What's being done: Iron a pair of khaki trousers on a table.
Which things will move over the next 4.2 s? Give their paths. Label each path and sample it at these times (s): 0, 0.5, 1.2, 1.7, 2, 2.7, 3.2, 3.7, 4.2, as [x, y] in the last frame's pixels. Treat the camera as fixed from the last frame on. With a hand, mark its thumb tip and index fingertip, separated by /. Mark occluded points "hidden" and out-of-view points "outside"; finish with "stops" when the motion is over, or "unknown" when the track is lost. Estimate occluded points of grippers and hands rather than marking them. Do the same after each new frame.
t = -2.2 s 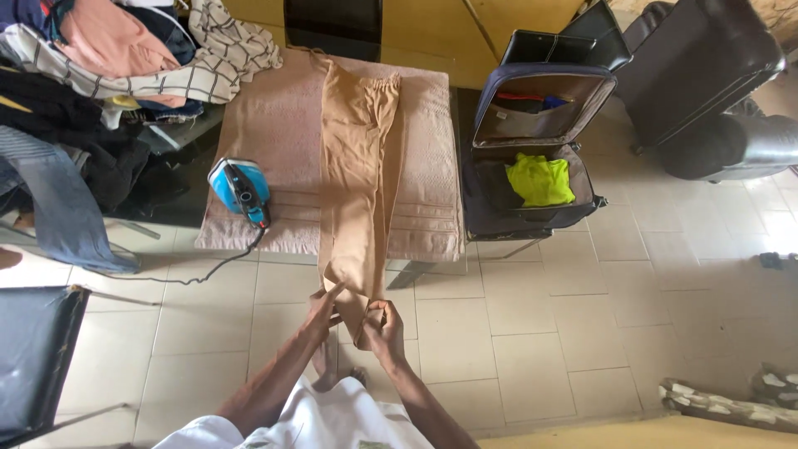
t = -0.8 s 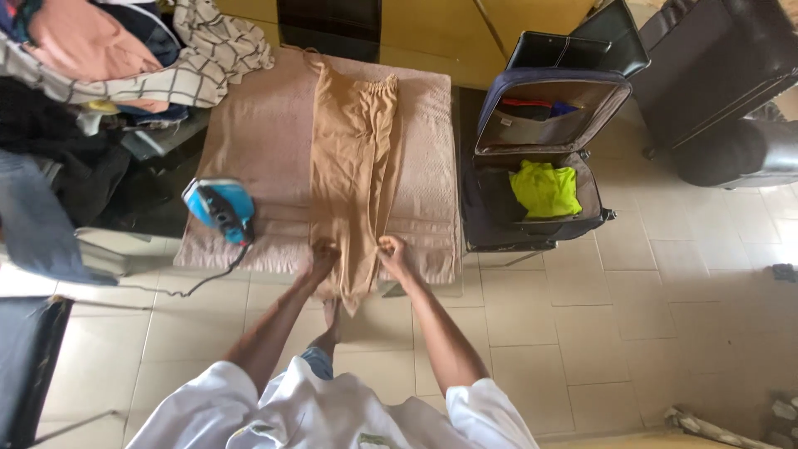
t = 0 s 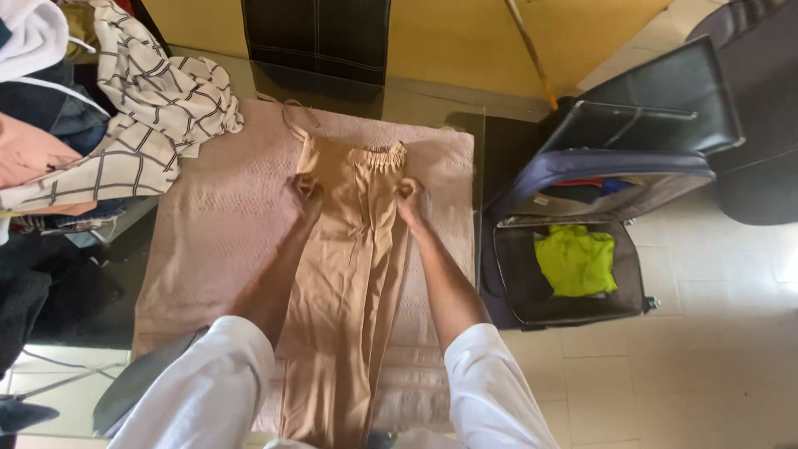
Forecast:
khaki trousers: [342, 287] [344, 278] [348, 288] [350, 298] [352, 293] [353, 304] [350, 306] [355, 301] [355, 301]
blue corded steam iron: [143, 380] [143, 380] [143, 380] [143, 380] [143, 380] [143, 380] [143, 380] [169, 427] [276, 406]
left hand: [324, 184]/[316, 174] [308, 140]/[302, 139] [312, 167]/[301, 156] [299, 213]/[286, 202] [302, 247]/[285, 232] [307, 399]/[301, 387] [288, 447]/[290, 428] outside outside
right hand: [394, 187]/[401, 182] [408, 145]/[412, 148] [411, 205]/[419, 194] [418, 242]/[433, 222] [408, 272]/[418, 250] [359, 432]/[369, 402] outside outside/[191, 434] [267, 399]/[275, 400]

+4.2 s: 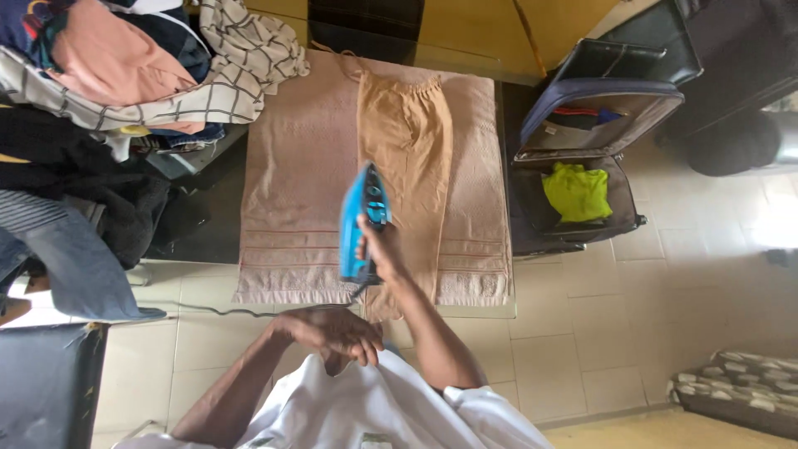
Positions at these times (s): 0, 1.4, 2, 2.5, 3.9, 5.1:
blue corded steam iron: [365, 224] [388, 126] [380, 151] [370, 128] [405, 213] [439, 134]
left hand: [359, 355]/[377, 353] [356, 169]/[352, 152] [346, 172]/[352, 156] [343, 178]/[343, 173] [369, 183]/[364, 175] [368, 168]/[370, 166]
right hand: [360, 217]/[361, 227] [386, 91]/[386, 111] [371, 132]/[378, 150] [358, 102]/[371, 123] [401, 195]/[412, 216] [437, 112]/[452, 122]

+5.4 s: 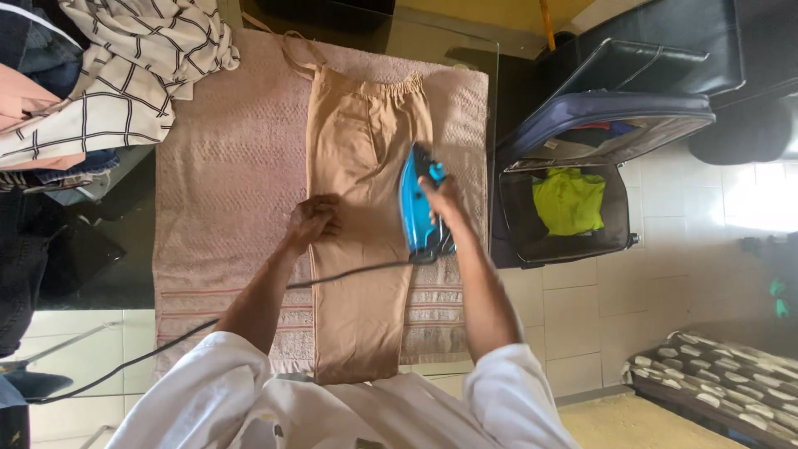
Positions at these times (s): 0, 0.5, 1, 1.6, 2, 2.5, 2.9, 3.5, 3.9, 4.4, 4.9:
blue corded steam iron: [424, 203] [408, 226] [431, 158] [407, 271] [380, 301] [337, 252] [330, 329] [378, 251] [377, 181] [367, 145] [397, 243]
left hand: [331, 211]/[337, 202] [331, 211]/[338, 198] [330, 208]/[333, 197] [331, 209]/[330, 191] [317, 221]/[310, 202] [273, 257]/[270, 240] [270, 258]/[269, 244] [333, 269]/[335, 254] [330, 267]/[330, 254] [327, 240]/[324, 233] [313, 230]/[322, 222]
right hand: [419, 178]/[435, 187] [403, 205]/[421, 208] [428, 133]/[448, 135] [401, 257]/[419, 256] [375, 299]/[389, 280] [323, 243]/[341, 244] [324, 324]/[338, 297] [371, 236]/[400, 217] [377, 149]/[397, 140] [362, 111]/[386, 98] [395, 220]/[414, 213]

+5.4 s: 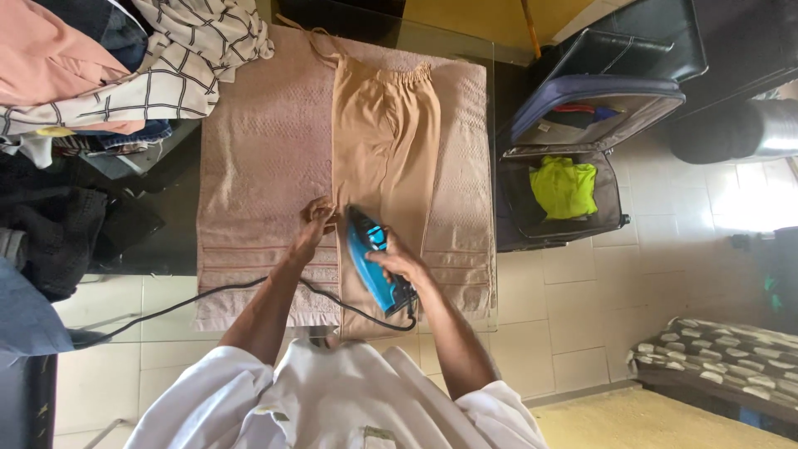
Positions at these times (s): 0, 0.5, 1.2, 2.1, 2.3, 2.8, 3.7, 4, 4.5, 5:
khaki trousers: [383, 206] [383, 206] [383, 206] [383, 206] [383, 206] [383, 206] [383, 206] [383, 206] [377, 197] [385, 222]
blue corded steam iron: [377, 259] [387, 308] [402, 312] [402, 297] [426, 258] [392, 306] [274, 270] [278, 263] stops
left hand: [331, 208]/[330, 199] [364, 227]/[364, 221] [323, 248]/[323, 242] [360, 266]/[361, 258] [367, 276]/[361, 264] [325, 267]/[323, 255] [340, 394]/[347, 382] [354, 340]/[356, 346] [276, 348]/[282, 353] [374, 369]/[351, 345]
right hand: [367, 255]/[373, 229] [381, 297]/[394, 280] [399, 302]/[412, 277] [399, 281]/[415, 270] [426, 237]/[446, 223] [387, 294]/[399, 268] [268, 289]/[293, 259] [364, 307]/[371, 293] [402, 336]/[421, 320] [405, 374]/[403, 371]

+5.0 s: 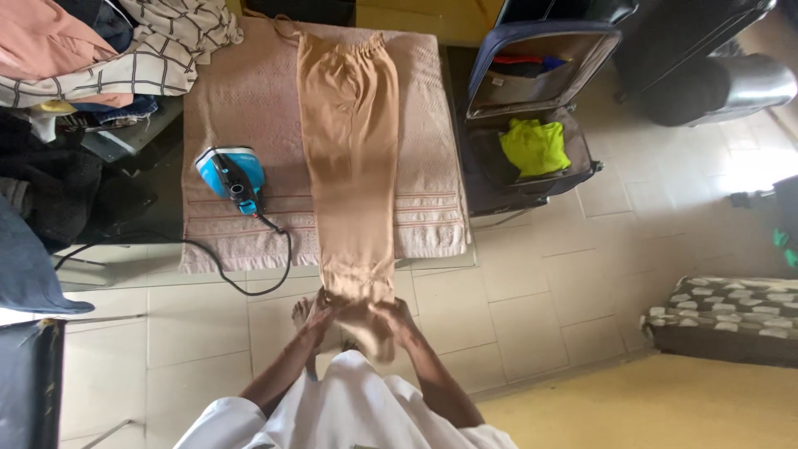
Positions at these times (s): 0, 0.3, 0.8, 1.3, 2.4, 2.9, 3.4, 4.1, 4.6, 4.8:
khaki trousers: [353, 187] [354, 180] [351, 192] [348, 188] [378, 22] [345, 120] [340, 135] [341, 135] [349, 128] [349, 128]
blue corded steam iron: [232, 176] [232, 176] [232, 176] [232, 176] [232, 176] [232, 176] [232, 176] [232, 176] [224, 179] [202, 145]
left hand: [344, 307]/[323, 291] [344, 330]/[340, 323] [307, 337]/[338, 321] [330, 341]/[329, 346] outside [329, 181]/[328, 184] [321, 233]/[309, 225] [312, 252]/[297, 232] [292, 281]/[290, 262] [264, 267]/[266, 265]
right hand: [373, 306]/[372, 307] [374, 323]/[372, 323] [376, 331]/[377, 334] [371, 341]/[367, 345] outside [367, 176]/[366, 184] [363, 227]/[365, 239] [348, 229]/[357, 227] [231, 217]/[246, 195] [221, 187]/[234, 174]

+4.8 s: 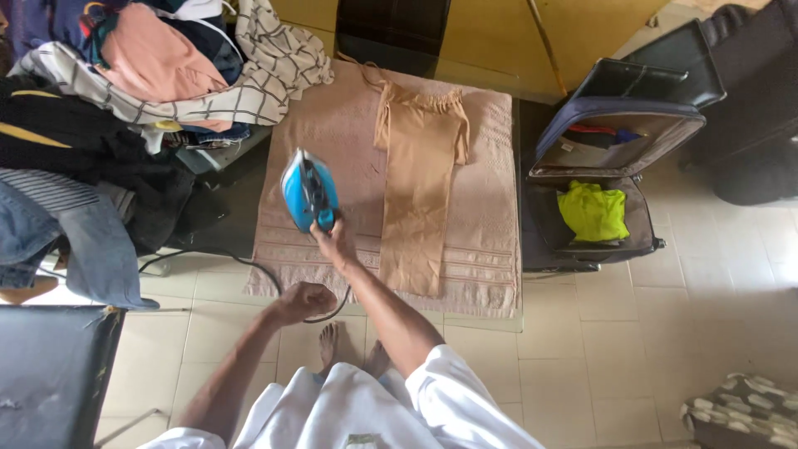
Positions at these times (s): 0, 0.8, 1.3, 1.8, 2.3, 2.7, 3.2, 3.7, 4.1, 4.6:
blue corded steam iron: [309, 193] [410, 233] [392, 194] [398, 254] [427, 237] [445, 238] [430, 273] [402, 224] [397, 199] [402, 256]
left hand: [332, 307]/[333, 304] [382, 265]/[384, 256] [365, 260]/[367, 253] [382, 236]/[382, 232] [386, 258]/[389, 252] [389, 255]/[393, 248] [391, 254]/[390, 248] [367, 248]/[368, 244] [353, 246]/[353, 244] [363, 223]/[365, 224]
right hand: [309, 227]/[321, 215] [410, 218]/[414, 232] [387, 175]/[401, 185] [394, 246]/[410, 242] [426, 221]/[446, 220] [444, 223]/[460, 227] [426, 268]/[439, 269] [397, 208]/[414, 212] [387, 182]/[414, 171] [400, 265]/[411, 252]

